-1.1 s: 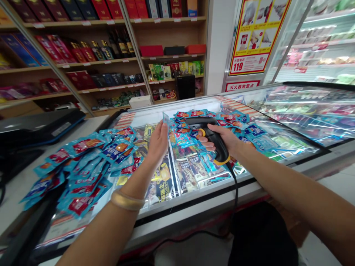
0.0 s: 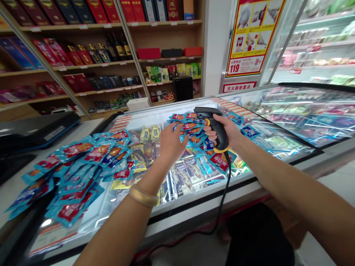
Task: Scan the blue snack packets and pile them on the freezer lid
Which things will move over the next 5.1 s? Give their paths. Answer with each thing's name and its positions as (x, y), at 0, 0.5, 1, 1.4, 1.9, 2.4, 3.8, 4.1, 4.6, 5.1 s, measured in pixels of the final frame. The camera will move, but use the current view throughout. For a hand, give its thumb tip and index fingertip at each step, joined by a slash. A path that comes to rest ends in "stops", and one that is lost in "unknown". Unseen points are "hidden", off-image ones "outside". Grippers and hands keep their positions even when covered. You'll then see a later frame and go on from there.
black and yellow barcode scanner: (217, 125) (221, 128) (222, 127) (215, 138) (215, 138) (214, 138) (182, 134) (210, 127) (204, 131) (204, 133)
blue snack packet: hidden (193, 130) (177, 130) (173, 138) (177, 136) (178, 136) hidden hidden hidden hidden
blue snack packet: hidden hidden (191, 147) (191, 147) (191, 147) (191, 147) (191, 147) (191, 147) (188, 150) (168, 141)
left hand: (186, 135)/(183, 125) (198, 133)/(198, 130) (170, 126)/(173, 130) (166, 130)/(168, 135) (182, 141)/(180, 136) (181, 141)/(180, 139) (128, 139)/(124, 129) (190, 149)/(183, 136) (186, 157)/(190, 148) (175, 142)/(171, 141)
right hand: (210, 115)/(208, 121) (214, 118)/(212, 124) (216, 118)/(214, 125) (207, 132)/(206, 138) (207, 132)/(205, 138) (207, 133)/(205, 140) (174, 124)/(172, 131) (204, 115)/(201, 123) (197, 123)/(195, 129) (196, 125)/(195, 131)

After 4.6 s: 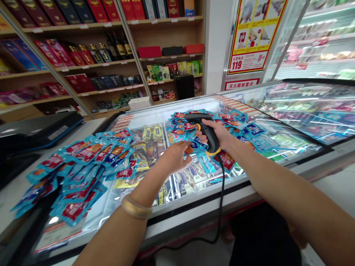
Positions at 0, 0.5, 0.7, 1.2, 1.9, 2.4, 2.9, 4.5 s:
black and yellow barcode scanner: (207, 129) (207, 131) (206, 132) (203, 137) (202, 136) (157, 144) (167, 139) (212, 135)
blue snack packet: (191, 149) (170, 139) (167, 137) (171, 136) (168, 135) hidden hidden hidden
left hand: (189, 156)/(193, 146) (177, 141)/(173, 140) (174, 139)/(169, 135) (173, 138)/(171, 140) (169, 137)/(171, 135) (96, 144)/(103, 137) (113, 142)/(112, 129) (174, 135)/(174, 136)
right hand: (200, 121)/(198, 127) (199, 122)/(198, 129) (198, 124)/(197, 131) (194, 130)/(193, 137) (194, 128)/(193, 136) (149, 135)/(146, 143) (156, 132)/(153, 140) (203, 128)/(203, 135)

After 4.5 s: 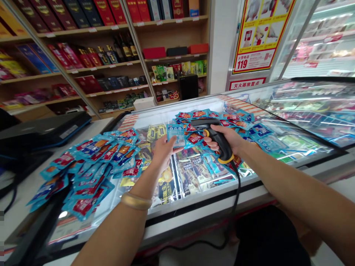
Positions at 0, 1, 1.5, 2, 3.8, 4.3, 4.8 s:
black and yellow barcode scanner: (217, 135) (212, 139) (162, 145) (168, 141) (214, 140) (214, 141) (202, 141)
blue snack packet: (176, 136) (169, 132) (105, 137) hidden hidden hidden hidden
blue snack packet: hidden hidden hidden hidden hidden (176, 138) (142, 121)
left hand: (179, 135)/(178, 136) (170, 133)/(173, 135) (102, 140)/(103, 132) (115, 139)/(108, 128) unknown
right hand: (208, 128)/(208, 135) (203, 132)/(202, 140) (152, 136)/(153, 145) (161, 132)/(159, 140) (204, 134)/(204, 142) (203, 135)/(205, 143) (193, 133)/(193, 139)

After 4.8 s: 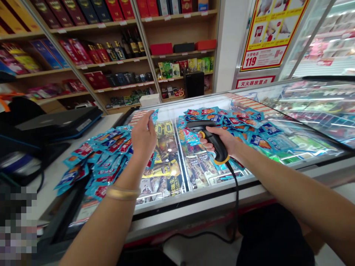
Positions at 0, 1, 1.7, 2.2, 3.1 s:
black and yellow barcode scanner: (212, 137) (194, 136) (236, 125) (235, 127) (228, 134)
blue snack packet: hidden hidden (203, 125) (204, 128) (198, 133)
left hand: (150, 118)/(154, 111) (147, 129)/(132, 112) (200, 129)/(200, 127) (200, 133)/(200, 131) (197, 135)/(189, 140)
right hand: (203, 129)/(203, 135) (185, 127)/(184, 134) (229, 116)/(227, 122) (227, 118)/(226, 124) (220, 127)/(219, 135)

